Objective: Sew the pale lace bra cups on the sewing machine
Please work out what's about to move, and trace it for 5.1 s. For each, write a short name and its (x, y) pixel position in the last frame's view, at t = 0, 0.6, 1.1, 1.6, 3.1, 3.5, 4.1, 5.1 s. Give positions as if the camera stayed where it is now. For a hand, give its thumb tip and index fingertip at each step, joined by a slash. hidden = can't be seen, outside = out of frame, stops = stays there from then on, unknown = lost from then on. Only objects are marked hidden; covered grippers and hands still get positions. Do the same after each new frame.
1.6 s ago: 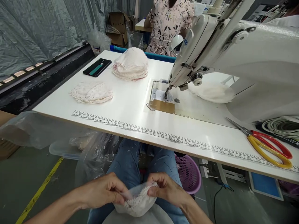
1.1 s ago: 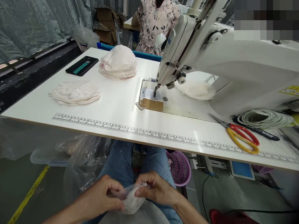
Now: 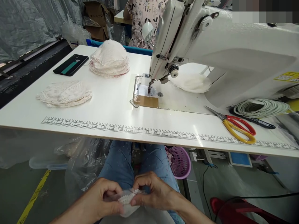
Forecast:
sewn pale lace bra cup: (127, 203) (128, 202) (128, 203) (127, 204) hidden (173, 192) (162, 202) (154, 194)
red and yellow scissors: (234, 124) (234, 124) (234, 124) (234, 124) (234, 124) (239, 124) (190, 199) (179, 197)
left hand: (126, 208)/(123, 209) (127, 202)/(124, 209) stops
right hand: (130, 208)/(134, 201) (130, 207)/(134, 202) (132, 197)/(133, 199) (130, 201)/(133, 201) (161, 198)/(162, 199) (248, 128)/(240, 124) (195, 223)/(187, 184) (180, 213)/(178, 199)

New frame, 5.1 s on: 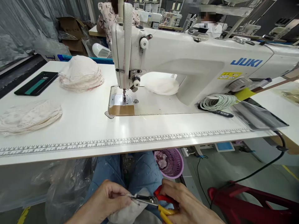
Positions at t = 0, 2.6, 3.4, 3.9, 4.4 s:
sewn pale lace bra cup: (130, 208) (79, 129) (82, 73) stops
red and yellow scissors: (160, 203) (192, 121) stops
pale lace cup panel: hidden hidden hidden (3, 117) (11, 119)
right hand: (163, 219)/(161, 204) (44, 77)/(64, 88) (77, 63)/(79, 64) (52, 114)/(50, 115) (51, 109)/(48, 113)

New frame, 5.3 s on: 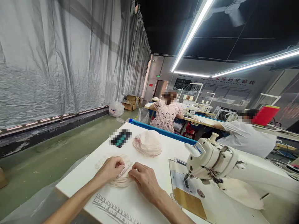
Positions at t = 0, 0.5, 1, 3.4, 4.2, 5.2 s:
pale lace cup panel: (114, 170) (104, 147) (143, 185) (163, 197) stops
pale lace cup panel: hidden (147, 170) outside outside stops
sheer mesh cup lining: hidden hidden hidden outside hidden (206, 222)
left hand: (127, 163)/(123, 169) (100, 136)/(97, 139) outside unknown
right hand: (133, 171)/(130, 176) (179, 171)/(174, 167) outside outside outside outside

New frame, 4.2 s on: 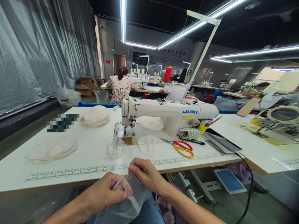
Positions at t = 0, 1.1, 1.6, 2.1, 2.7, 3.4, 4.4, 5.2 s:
sheer mesh cup lining: (125, 200) (117, 148) hidden hidden hidden hidden hidden (115, 149)
sheer mesh cup lining: hidden hidden (147, 126) (148, 128) (149, 129) (149, 129) (172, 148) (144, 186)
left hand: (129, 194)/(130, 194) (105, 129)/(112, 136) unknown
right hand: (129, 166)/(132, 175) (127, 139)/(122, 142) (150, 123)/(151, 120) (151, 124)/(151, 122) (152, 127)/(152, 125) (152, 127)/(152, 125) (177, 125)/(175, 129) (171, 203)/(149, 175)

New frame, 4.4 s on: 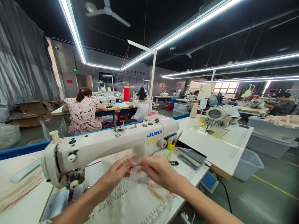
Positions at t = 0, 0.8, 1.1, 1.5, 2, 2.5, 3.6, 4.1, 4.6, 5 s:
pale lace cup panel: (89, 202) (89, 202) (89, 202) (89, 202) (89, 202) (89, 202) (88, 221) outside outside outside
sheer mesh cup lining: (143, 196) outside outside hidden hidden outside (127, 174) stops

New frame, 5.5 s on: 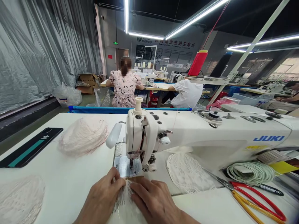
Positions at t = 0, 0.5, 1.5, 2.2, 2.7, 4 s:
pale lace cup panel: (124, 202) (123, 195) (131, 184) (134, 187) (132, 185) (131, 181)
sheer mesh cup lining: (124, 206) (123, 200) (131, 188) (133, 193) (132, 193) (131, 186)
left hand: (118, 181)/(124, 189) (122, 192)/(128, 182) (128, 169)/(132, 167) (134, 186)/(134, 181) (123, 201)/(129, 209) (132, 206)/(138, 203)
right hand: (134, 193)/(131, 189) (134, 195)/(132, 196) (136, 183)/(141, 179) outside/(137, 193) (138, 222)/(139, 213) outside/(141, 203)

